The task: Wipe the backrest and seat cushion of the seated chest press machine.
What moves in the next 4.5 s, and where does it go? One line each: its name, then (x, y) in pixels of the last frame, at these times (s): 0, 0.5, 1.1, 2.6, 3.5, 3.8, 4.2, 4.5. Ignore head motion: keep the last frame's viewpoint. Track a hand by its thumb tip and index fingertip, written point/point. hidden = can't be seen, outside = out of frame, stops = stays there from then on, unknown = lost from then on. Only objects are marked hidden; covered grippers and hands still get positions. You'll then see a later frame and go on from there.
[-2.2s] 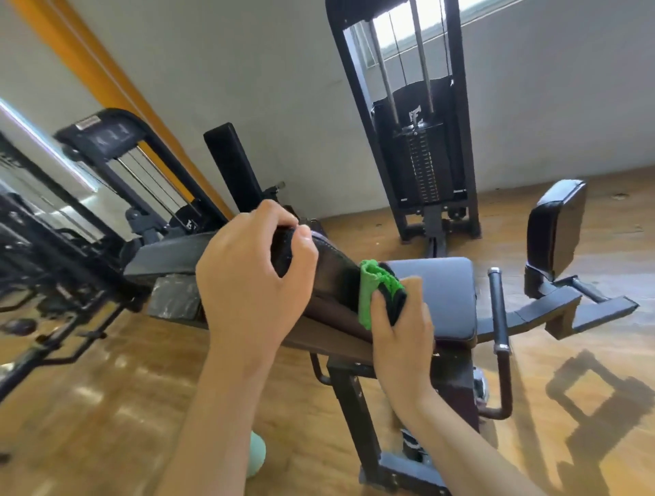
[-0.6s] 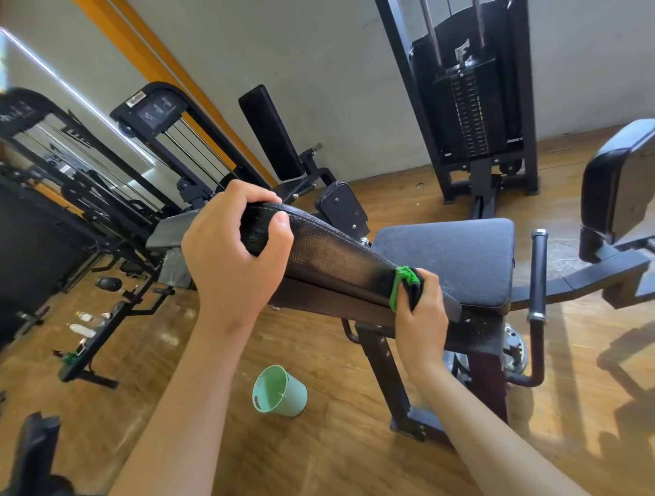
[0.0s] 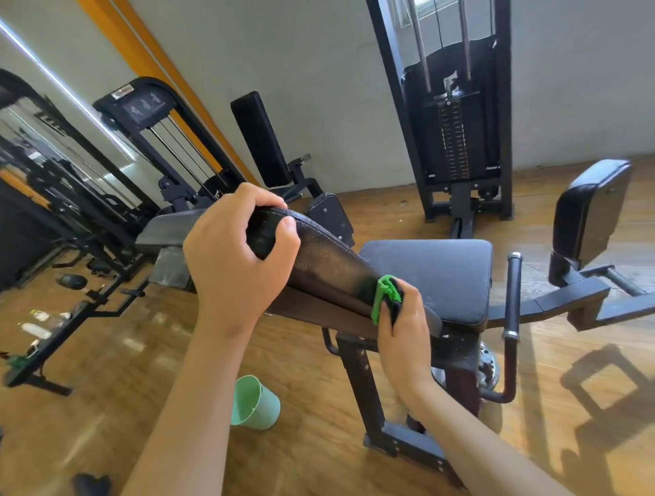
green and black cleaning cloth: (387, 298) (397, 306) (403, 301) (415, 310) (425, 319) (442, 327) (436, 328) (443, 333)
left hand: (279, 209)/(283, 205) (300, 223)/(301, 208) (378, 263)/(350, 264) (404, 291)/(386, 277) (406, 296)/(383, 283) stops
right hand: (380, 303)/(387, 279) (392, 306)/(395, 288) (397, 306)/(399, 281) (415, 316)/(420, 295) (424, 326)/(428, 307) (443, 336)/(442, 319) (438, 340)/(438, 319) (445, 342)/(444, 326)

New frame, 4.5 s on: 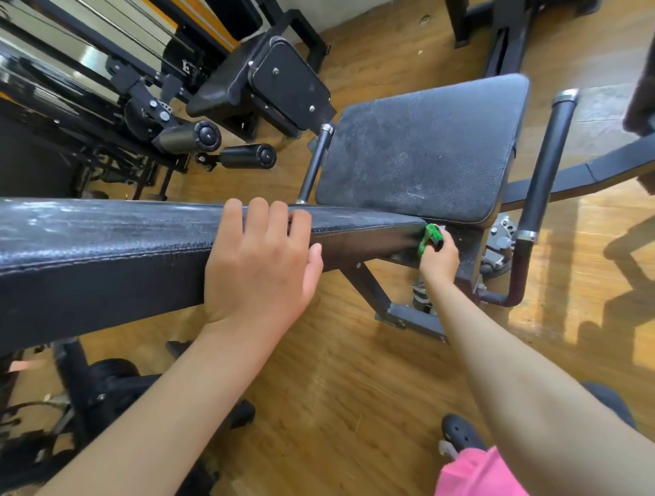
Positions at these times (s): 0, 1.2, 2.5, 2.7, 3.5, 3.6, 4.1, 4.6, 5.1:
green and black cleaning cloth: (431, 238) (382, 247) outside outside outside outside outside outside (2, 217)
left hand: (309, 238)/(273, 222) (348, 262)/(320, 201) outside/(76, 486) outside/(16, 485) outside outside outside outside outside
right hand: (431, 250)/(434, 227) (372, 257)/(373, 237) outside outside outside outside outside outside outside

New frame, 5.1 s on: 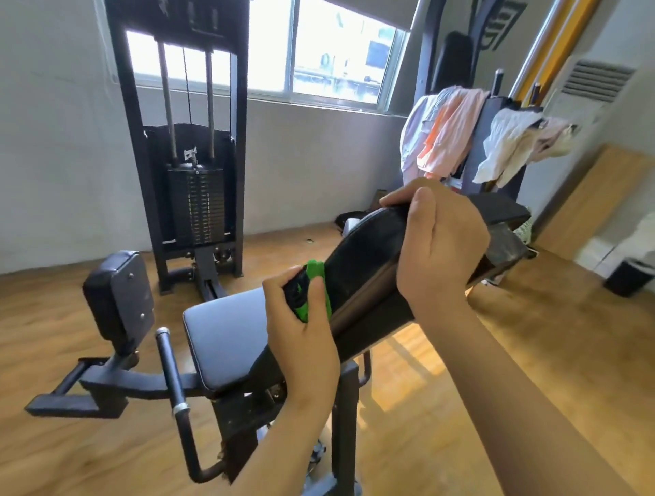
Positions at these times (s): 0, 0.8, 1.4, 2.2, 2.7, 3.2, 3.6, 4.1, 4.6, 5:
green and black cleaning cloth: (306, 289) (306, 299) (289, 314) (305, 310) (294, 314) (272, 343) (281, 341) (281, 354) (260, 359) (266, 356)
left hand: (318, 275)/(312, 269) (312, 287)/(309, 282) (296, 311)/(289, 303) (312, 310)/(304, 305) (299, 312)/(293, 309) (274, 337)/(271, 335) (284, 338)/(277, 334) (282, 350)/(275, 343) (266, 356)/(261, 352) (273, 356)/(264, 348)
right hand: (435, 181)/(396, 199) (428, 186)/(393, 196) (354, 259)/(367, 227) (359, 262)/(372, 224) (324, 292)/(319, 276) (320, 289)/(311, 271) (322, 291)/(313, 278) (308, 307)/(311, 297) (274, 341)/(273, 314) (294, 328)/(293, 312)

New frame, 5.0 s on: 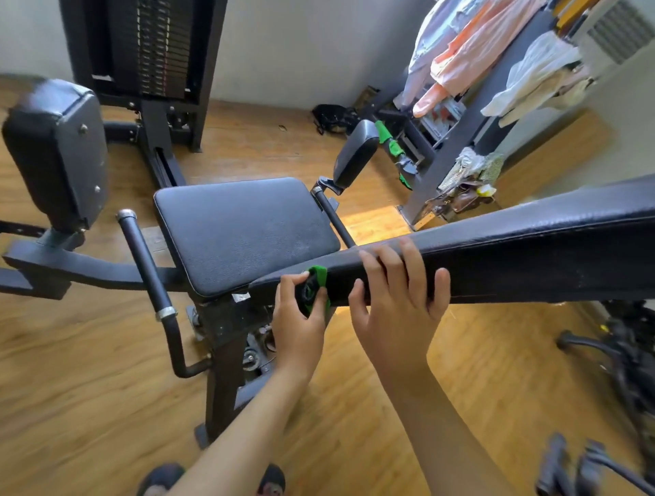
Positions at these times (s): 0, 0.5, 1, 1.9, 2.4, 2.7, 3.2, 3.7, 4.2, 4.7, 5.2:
green and black cleaning cloth: (313, 288) (286, 292) (269, 291) (253, 295) (245, 296) (243, 298) (267, 292) (321, 288) (398, 270) outside outside
left hand: (322, 289)/(311, 278) (294, 296)/(286, 289) (275, 291)/(272, 285) (259, 293)/(252, 286) (248, 297)/(245, 287) (247, 302)/(247, 286) (277, 296)/(271, 280) (334, 293)/(332, 271) (411, 283)/(428, 234) outside outside
right hand: (375, 271)/(375, 250) (370, 271)/(368, 249) (370, 270)/(365, 255) (357, 266)/(365, 256) (356, 266)/(364, 256) (356, 268)/(364, 255) (357, 268)/(360, 255) (358, 291)/(357, 263) (446, 326)/(442, 297) outside outside

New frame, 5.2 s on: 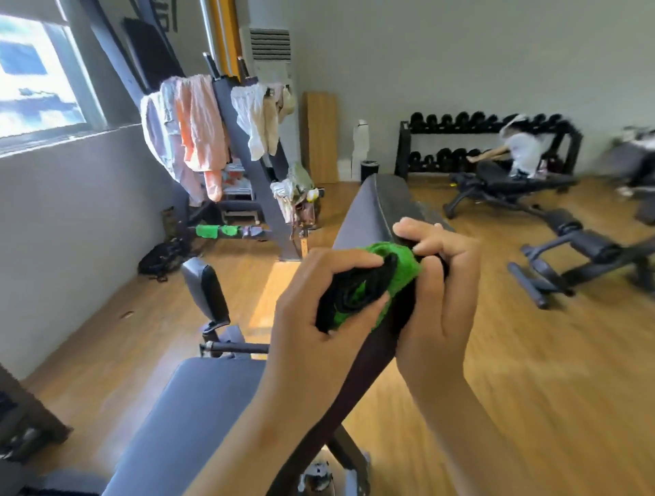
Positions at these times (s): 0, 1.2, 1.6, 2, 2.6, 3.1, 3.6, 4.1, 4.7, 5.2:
green and black cleaning cloth: (368, 281) (353, 241) (338, 284) (344, 263) (341, 242) (342, 214) (354, 182) (330, 288) (33, 473) outside
left hand: (382, 291)/(383, 259) (361, 237)/(360, 218) (351, 284)/(350, 265) (356, 260)/(355, 240) (354, 239)/(354, 223) (354, 212)/(357, 199) (358, 180)/(361, 173) (342, 292)/(344, 274) (54, 470)/(54, 449) outside
right hand: (430, 252)/(417, 244) (421, 259)/(411, 252) (388, 270)/(382, 250) (384, 277)/(406, 237) (383, 277)/(392, 243) (382, 278)/(390, 244) (389, 284)/(397, 247) (384, 290)/(397, 249) (115, 495)/(118, 447) outside

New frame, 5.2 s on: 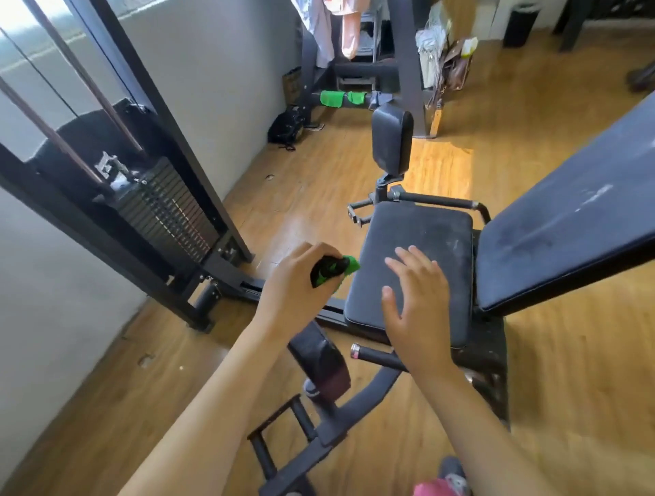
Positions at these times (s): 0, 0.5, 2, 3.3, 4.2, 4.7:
green and black cleaning cloth: (334, 269) (300, 286) (254, 204) (520, 194) outside outside
left hand: (345, 275)/(342, 257) (308, 292)/(307, 274) (255, 215)/(265, 195) (514, 157)/(539, 149) outside outside
right hand: (390, 285)/(387, 261) (335, 313)/(336, 293) (250, 207)/(259, 204) (538, 184)/(538, 195) outside outside

